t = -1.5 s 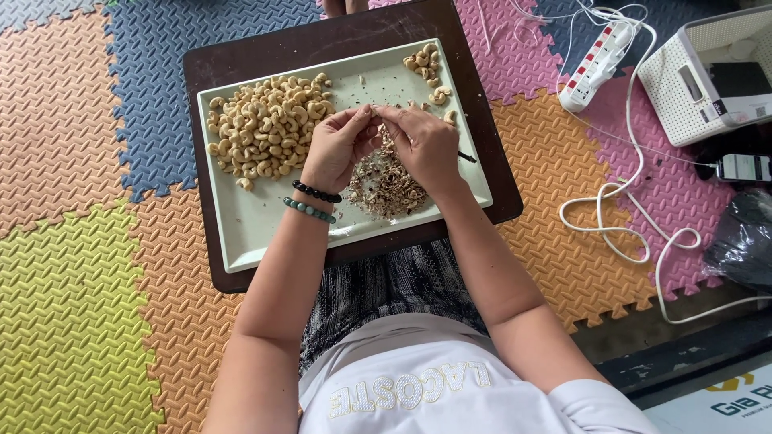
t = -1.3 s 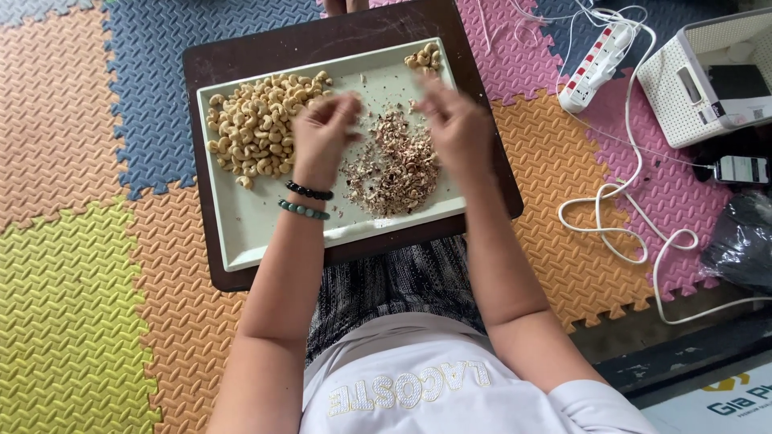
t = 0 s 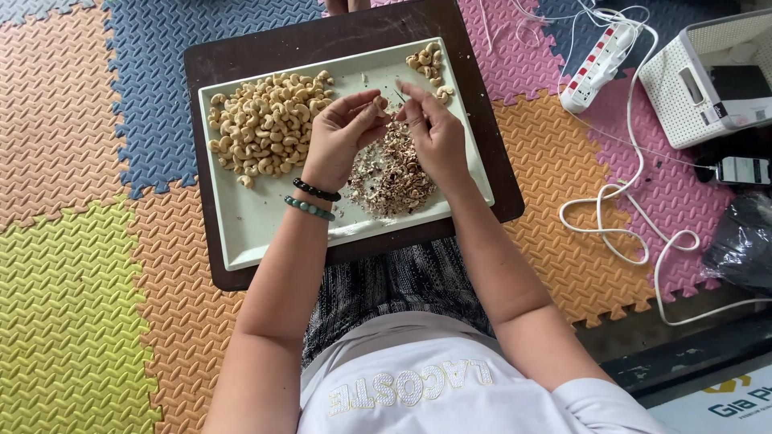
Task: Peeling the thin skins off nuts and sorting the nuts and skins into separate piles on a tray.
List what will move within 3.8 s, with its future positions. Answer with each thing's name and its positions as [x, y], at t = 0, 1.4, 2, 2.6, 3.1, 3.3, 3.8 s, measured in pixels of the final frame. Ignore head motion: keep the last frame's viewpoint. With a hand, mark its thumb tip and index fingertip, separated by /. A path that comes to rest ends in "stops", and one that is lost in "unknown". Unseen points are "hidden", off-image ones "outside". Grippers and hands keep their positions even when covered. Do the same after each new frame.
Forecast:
small black-handled knife: [422, 117] [423, 136] [429, 131] [420, 131] [423, 133] [424, 128] [476, 123]
cashew nut: [380, 105] [376, 110] [376, 112] [379, 107] [380, 110] [376, 108] [322, 84]
left hand: [370, 109]/[376, 92] [367, 108]/[373, 94] [367, 109]/[375, 99] [366, 111]/[373, 103] [369, 110]/[375, 106] [364, 106]/[375, 107] [326, 86]/[326, 92]
right hand: [408, 105]/[400, 83] [387, 123]/[382, 101] [389, 115]/[380, 103] [391, 113]/[385, 101] [394, 108]/[387, 102] [398, 107]/[390, 97] [440, 96]/[451, 58]

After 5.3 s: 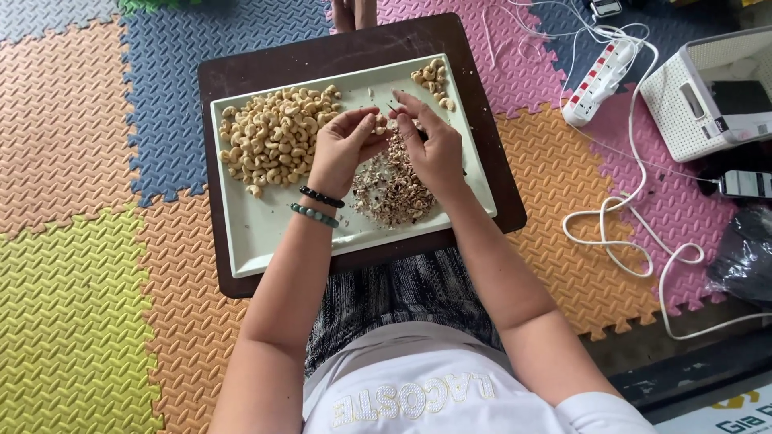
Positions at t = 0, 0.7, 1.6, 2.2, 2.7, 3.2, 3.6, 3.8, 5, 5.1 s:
left hand: [370, 116]/[374, 111] [368, 123]/[367, 107] [377, 129]/[374, 115] [378, 125]/[373, 109] [382, 127]/[379, 114] [377, 123]/[373, 111] stops
right hand: [399, 116]/[395, 93] [393, 124]/[386, 109] [388, 128]/[378, 120] [386, 127]/[380, 114] [389, 117]/[388, 114] [387, 125]/[380, 118] [391, 119]/[386, 110] stops

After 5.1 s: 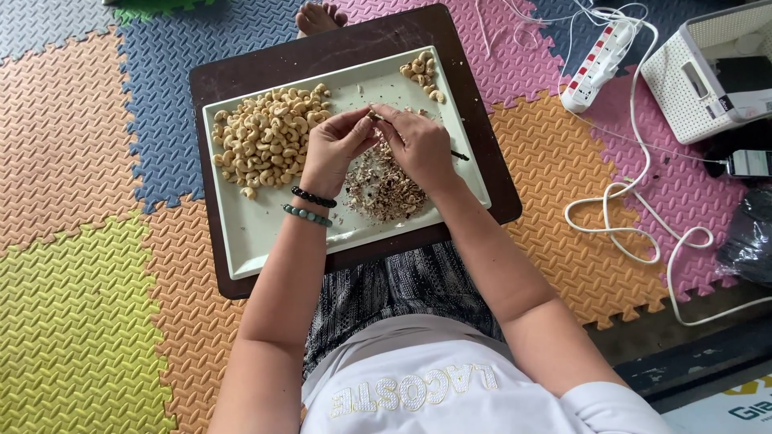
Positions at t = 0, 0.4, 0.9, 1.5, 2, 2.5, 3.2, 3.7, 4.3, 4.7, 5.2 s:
small black-handled knife: [417, 137] [420, 137] [411, 135] [411, 139] [422, 135] [414, 142] [496, 109] [471, 118] [422, 108] [417, 135] [415, 143]
cashew nut: [373, 117] [369, 118] [370, 112] [371, 109] [371, 113] [369, 116] [317, 98] hidden hidden hidden hidden
cashew nut: [437, 96] [437, 96] [437, 96] [437, 96] [437, 96] [437, 96] [437, 96] [433, 102] [385, 115] [365, 109] [369, 116]
left hand: [368, 120]/[368, 108] [370, 118]/[368, 113] [360, 113]/[367, 110] [365, 116]/[366, 107] [365, 113]/[369, 117] [361, 115]/[367, 117] [322, 100]/[317, 92] [366, 115]/[366, 101] [380, 125]/[380, 111] [359, 112]/[363, 101] [362, 113]/[364, 101]
right hand: [382, 123]/[376, 106] [385, 119]/[376, 108] [383, 116]/[377, 102] [378, 119]/[373, 100] [390, 123]/[375, 106] [381, 121]/[376, 112] [472, 80]/[476, 43] [433, 109]/[425, 69] [377, 106]/[397, 67] [391, 117]/[384, 103] [381, 128]/[376, 121]

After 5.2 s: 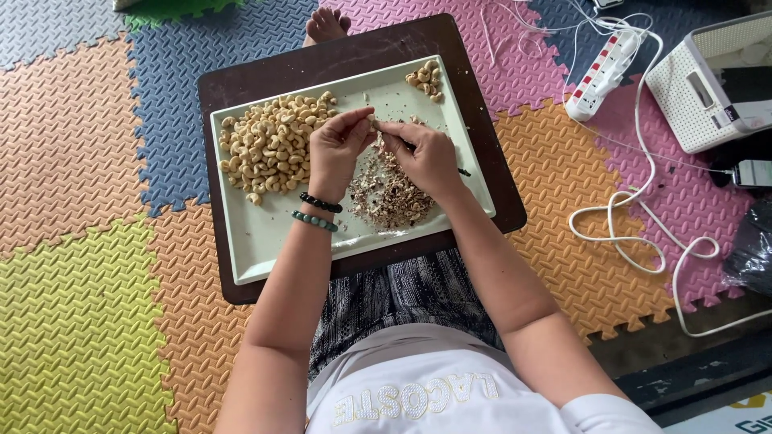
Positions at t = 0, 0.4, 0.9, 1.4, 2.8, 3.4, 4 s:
left hand: [365, 120]/[367, 107] [369, 125]/[368, 115] [373, 126]/[370, 111] [376, 133]/[372, 112] stops
right hand: [383, 135]/[378, 127] [388, 133]/[379, 127] [386, 130]/[379, 111] [387, 131]/[382, 112] [386, 134]/[380, 118] stops

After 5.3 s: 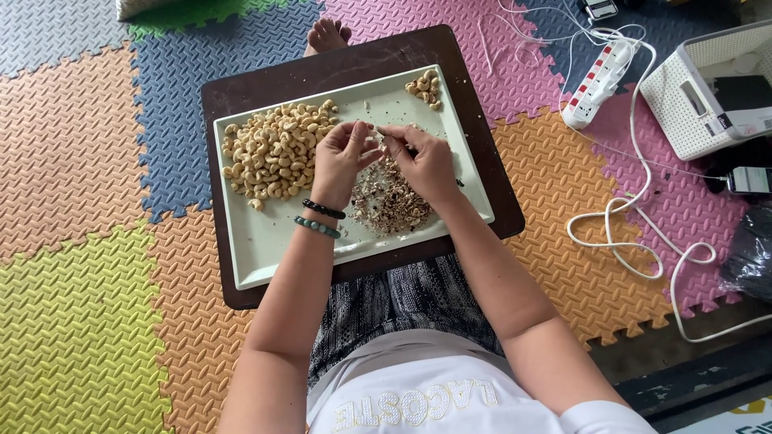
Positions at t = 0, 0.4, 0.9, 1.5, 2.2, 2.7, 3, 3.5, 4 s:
left hand: [360, 124]/[369, 126] [366, 126]/[370, 117] [368, 130]/[372, 126] [363, 126]/[366, 115] [374, 132]/[373, 111] [375, 135]/[368, 113] stops

